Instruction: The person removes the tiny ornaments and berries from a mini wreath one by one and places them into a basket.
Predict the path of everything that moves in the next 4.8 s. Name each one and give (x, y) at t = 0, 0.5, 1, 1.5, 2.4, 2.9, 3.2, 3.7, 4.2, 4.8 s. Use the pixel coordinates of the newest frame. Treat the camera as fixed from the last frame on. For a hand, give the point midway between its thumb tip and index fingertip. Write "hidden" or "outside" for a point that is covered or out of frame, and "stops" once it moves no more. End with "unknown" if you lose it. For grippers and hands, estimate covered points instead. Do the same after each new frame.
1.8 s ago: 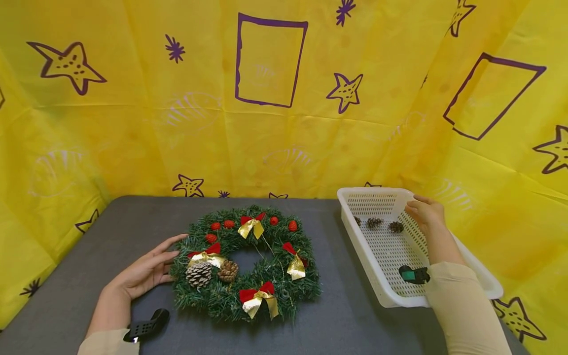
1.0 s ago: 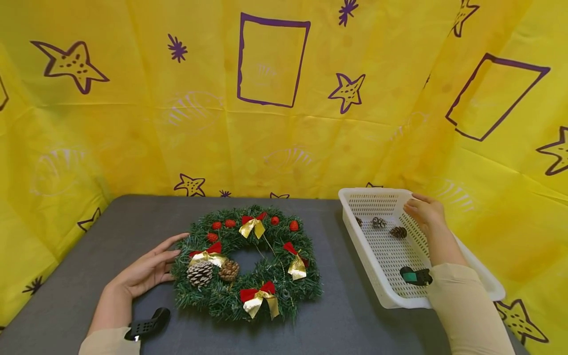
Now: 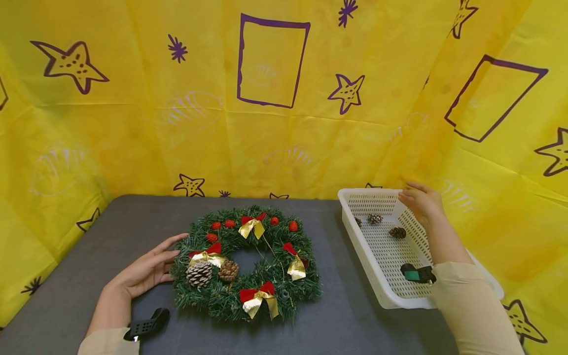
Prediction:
right hand: (402, 186) (394, 176) (380, 170) (364, 167) (315, 188) (283, 209) (268, 220) (247, 244) (231, 256) (221, 266)

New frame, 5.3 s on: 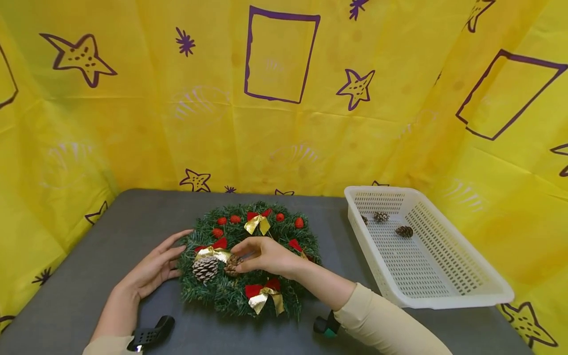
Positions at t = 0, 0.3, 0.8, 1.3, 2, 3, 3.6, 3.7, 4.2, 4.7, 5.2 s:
brown pine cone: (233, 265) (233, 265) (233, 265) (233, 263) (242, 253) (279, 222) (300, 203) (305, 200) (322, 193) (340, 186) (363, 181)
right hand: (229, 263) (226, 264) (227, 267) (228, 265) (238, 252) (275, 220) (298, 203) (303, 199) (321, 190) (341, 182) (365, 176)

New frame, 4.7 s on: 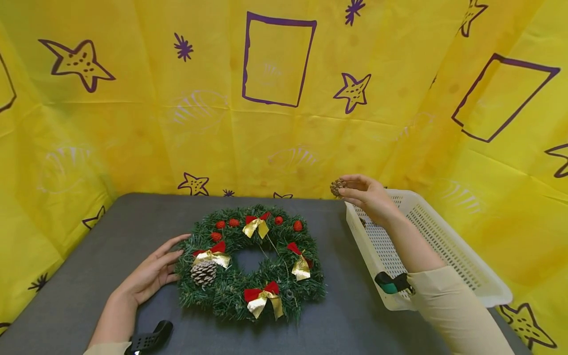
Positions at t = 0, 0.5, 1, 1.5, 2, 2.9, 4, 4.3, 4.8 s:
brown pine cone: (338, 188) (360, 183) (381, 188) (395, 196) (403, 200) (407, 210) (396, 233) stops
right hand: (339, 184) (362, 179) (384, 185) (397, 193) (403, 195) (420, 200) (417, 197) (415, 192) (396, 179)

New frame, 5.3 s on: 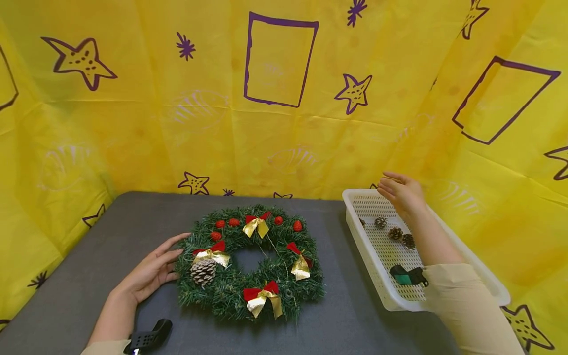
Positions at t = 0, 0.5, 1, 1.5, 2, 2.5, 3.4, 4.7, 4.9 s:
right hand: (380, 175) (361, 176) (335, 185) (304, 203) (272, 223) (241, 242) (207, 260) (202, 270) (203, 269)

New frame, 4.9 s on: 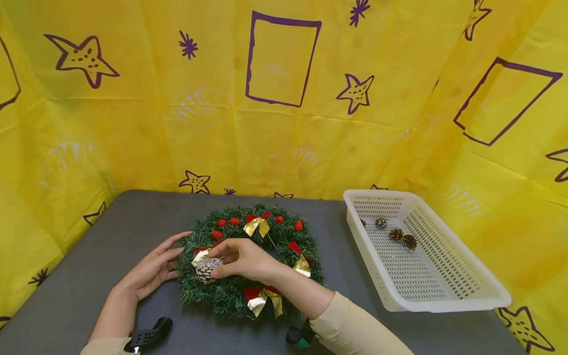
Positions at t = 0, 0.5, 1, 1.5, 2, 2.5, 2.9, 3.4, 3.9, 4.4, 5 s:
large white-tipped pine cone: (209, 269) (217, 258) (231, 247) (250, 235) (268, 223) (289, 206) (313, 199) (336, 189) (361, 186) (384, 193) (389, 206)
right hand: (204, 268) (212, 256) (227, 244) (246, 231) (265, 220) (289, 203) (313, 195) (339, 184) (364, 182) (389, 190) (390, 202)

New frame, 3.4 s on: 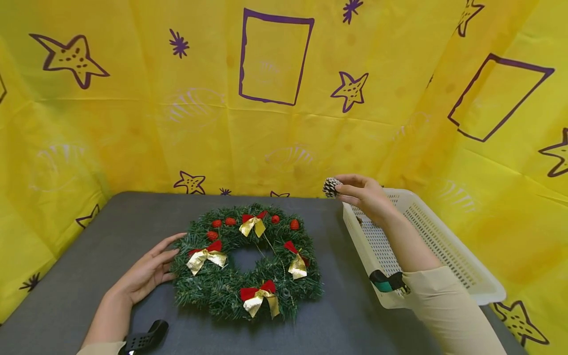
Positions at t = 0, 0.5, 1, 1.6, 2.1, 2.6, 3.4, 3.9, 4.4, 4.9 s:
large white-tipped pine cone: (332, 187) (357, 184) (379, 191) (384, 204) (383, 212) (364, 232) stops
right hand: (335, 183) (359, 180) (384, 188) (386, 200) (385, 207) (387, 206) (389, 202) (388, 192) (377, 173) (350, 171)

